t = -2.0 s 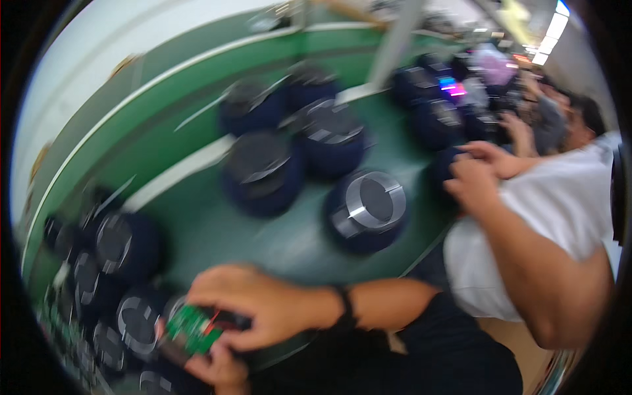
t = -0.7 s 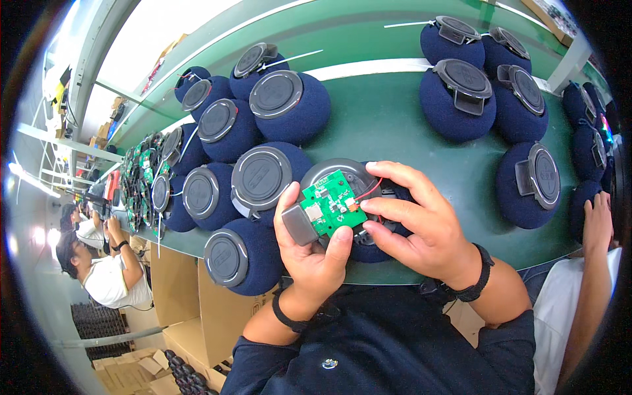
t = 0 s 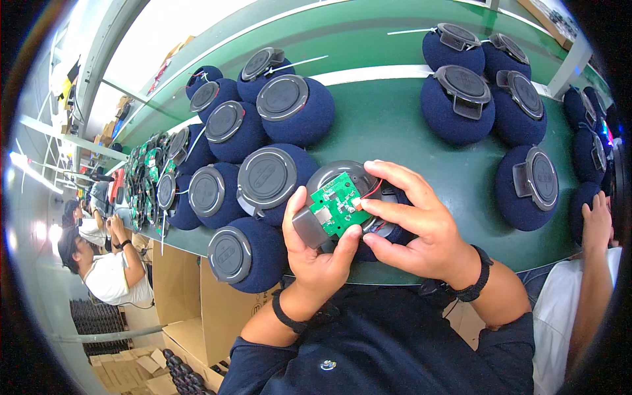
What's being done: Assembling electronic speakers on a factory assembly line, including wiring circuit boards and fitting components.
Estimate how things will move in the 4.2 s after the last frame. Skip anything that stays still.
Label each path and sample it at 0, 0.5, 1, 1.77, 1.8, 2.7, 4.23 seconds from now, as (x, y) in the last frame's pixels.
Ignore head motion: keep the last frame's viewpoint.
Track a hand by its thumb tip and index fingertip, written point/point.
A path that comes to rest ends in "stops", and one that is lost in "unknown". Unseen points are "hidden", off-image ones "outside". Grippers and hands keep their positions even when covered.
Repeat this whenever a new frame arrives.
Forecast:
navy fabric spherical speaker body: (380, 225) (380, 225) (380, 225) (380, 225) (381, 225) (364, 227) (372, 226)
round black cap with green circuit board: (339, 202) (331, 217) (354, 215) (373, 206) (374, 206) (359, 203) (369, 200)
left hand: (355, 229)/(298, 187) (336, 233)/(312, 205) (355, 225)/(352, 211) (367, 219)/(323, 158) (366, 218)/(321, 158) (352, 210)/(310, 161) (336, 206)/(339, 174)
right hand: (371, 241)/(363, 207) (380, 229)/(373, 214) (382, 246)/(369, 206) (377, 255)/(379, 210) (376, 254)/(379, 210) (365, 248)/(369, 210) (368, 246)/(379, 206)

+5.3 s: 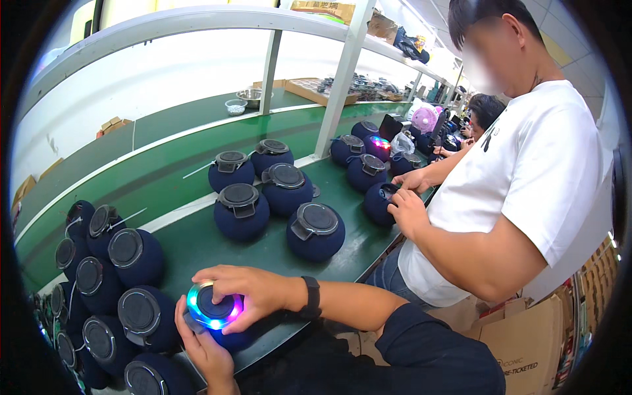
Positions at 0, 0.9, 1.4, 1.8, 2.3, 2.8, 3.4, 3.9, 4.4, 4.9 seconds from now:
navy fabric spherical speaker body: (225, 318) (223, 318) (224, 317) (246, 307) (262, 271) (273, 257) (283, 250) stops
round black cap with green circuit board: (214, 302) (214, 303) (215, 303) (243, 293) (262, 253) (276, 240) (285, 235) stops
navy spherical speaker with black cap: (316, 232) (316, 232) (316, 232) (316, 232) (316, 232) (320, 227) (329, 222) stops
navy fabric spherical speaker body: (80, 216) (80, 216) (80, 216) (80, 216) (80, 216) (80, 216) (80, 216) (80, 216) (80, 216) (96, 208)
left hand: (193, 321)/(185, 299) (196, 320)/(187, 299) (195, 319)/(186, 298) (254, 334)/(206, 293) (272, 313)/(249, 298) (275, 295)/(245, 265) (230, 248)/(217, 237) (241, 231)/(213, 219) (237, 196)/(225, 183) (132, 162)/(123, 157)
right hand: (232, 331)/(220, 302) (231, 332)/(222, 303) (232, 333)/(219, 302) (260, 322)/(237, 289) (298, 284)/(298, 258) (318, 251)/(332, 216) (334, 246)/(353, 218) (329, 240)/(349, 212) (334, 243)/(354, 215) (318, 279)/(323, 276)

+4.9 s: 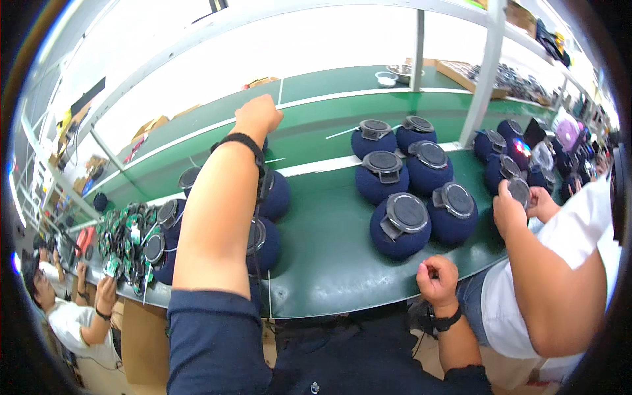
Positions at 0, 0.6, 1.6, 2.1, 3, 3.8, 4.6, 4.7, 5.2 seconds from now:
navy fabric spherical speaker body: (249, 145) (256, 143) (288, 108) (329, 276) (331, 274) (326, 278) stops
left hand: (276, 115)/(268, 109) (263, 150)/(254, 142) (279, 124)/(277, 112) (301, 312)/(306, 301) (337, 329)/(333, 305) (326, 278)/(323, 267) (328, 264)/(327, 255) (330, 262)/(330, 255) (333, 268)/(331, 260)
right hand: (420, 266)/(426, 265) (415, 271)/(420, 273) (412, 269)/(418, 268) (387, 294)/(393, 277) (354, 303)/(364, 252) (364, 297)/(364, 263) (362, 297)/(363, 263) (362, 296)/(363, 263) (352, 298)/(348, 261)

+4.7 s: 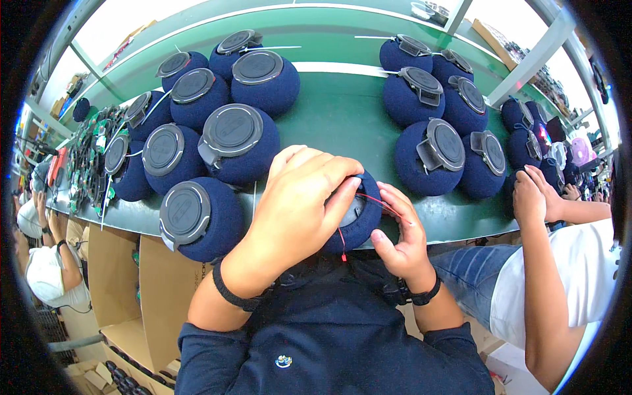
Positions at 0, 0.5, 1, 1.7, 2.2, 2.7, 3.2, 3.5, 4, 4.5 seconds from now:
navy fabric spherical speaker body: (341, 209) (340, 204) (338, 209) (335, 207) (330, 208) (333, 207) (335, 198) stops
left hand: (351, 183)/(352, 172) (351, 192)/(351, 181) (363, 188)/(369, 175) (346, 204)/(369, 184) (327, 250)/(312, 233) (333, 250)/(311, 232) (330, 249)/(295, 194) (329, 246)/(283, 182) (325, 245)/(299, 183) (329, 227)/(313, 190)
right hand: (372, 234)/(381, 192) (362, 235)/(367, 185) (366, 230)/(370, 185) (372, 186)/(367, 178) (380, 186)/(370, 178) (388, 199)/(383, 174) (363, 234)/(381, 204) (356, 233)/(377, 200) (354, 223)/(351, 193) (351, 231)/(361, 212)

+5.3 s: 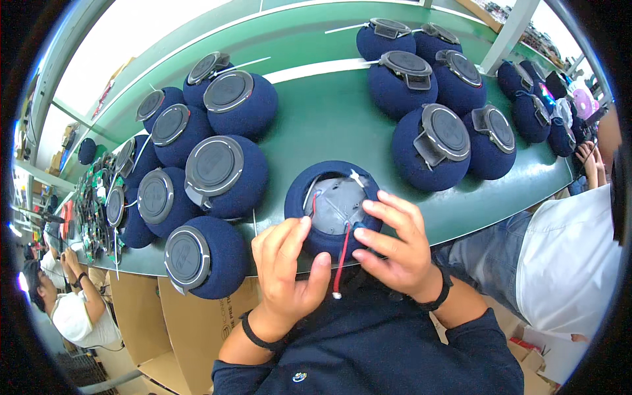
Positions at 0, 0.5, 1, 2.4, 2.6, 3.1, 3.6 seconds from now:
navy fabric spherical speaker body: (333, 209) (344, 198) (342, 201) (328, 197) stops
left hand: (321, 253)/(303, 223) (321, 254)/(307, 220) (323, 249)/(285, 209) (347, 265)/(299, 206) (253, 375)/(224, 371) (99, 227)/(96, 237) (93, 224)/(83, 227)
right hand: (356, 256)/(356, 231) (349, 265)/(340, 240) (350, 272)/(339, 250) (373, 201)/(367, 173) (365, 204)/(356, 183) (370, 203)/(360, 185) (373, 189)/(366, 172)

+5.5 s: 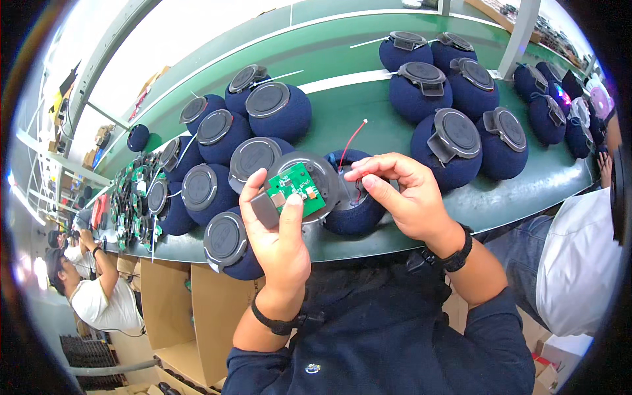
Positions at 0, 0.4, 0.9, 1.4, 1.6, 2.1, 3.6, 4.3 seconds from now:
round black cap with green circuit board: (301, 190) (318, 190) (323, 190) (325, 191) (326, 191) (330, 191) (312, 203) (310, 191)
left hand: (295, 198)/(262, 170) (316, 198)/(284, 165) (323, 199)/(294, 160) (324, 199)/(295, 160) (326, 201)/(297, 159) (331, 201)/(304, 157) (304, 215)/(278, 184) (304, 199)/(279, 169)
right hand: (366, 183)/(357, 175) (351, 205)/(352, 196) (352, 209)/(352, 201) (354, 208)/(354, 199) (356, 209)/(356, 199) (359, 209)/(360, 191) (361, 132)/(347, 132) (348, 197)/(349, 190)

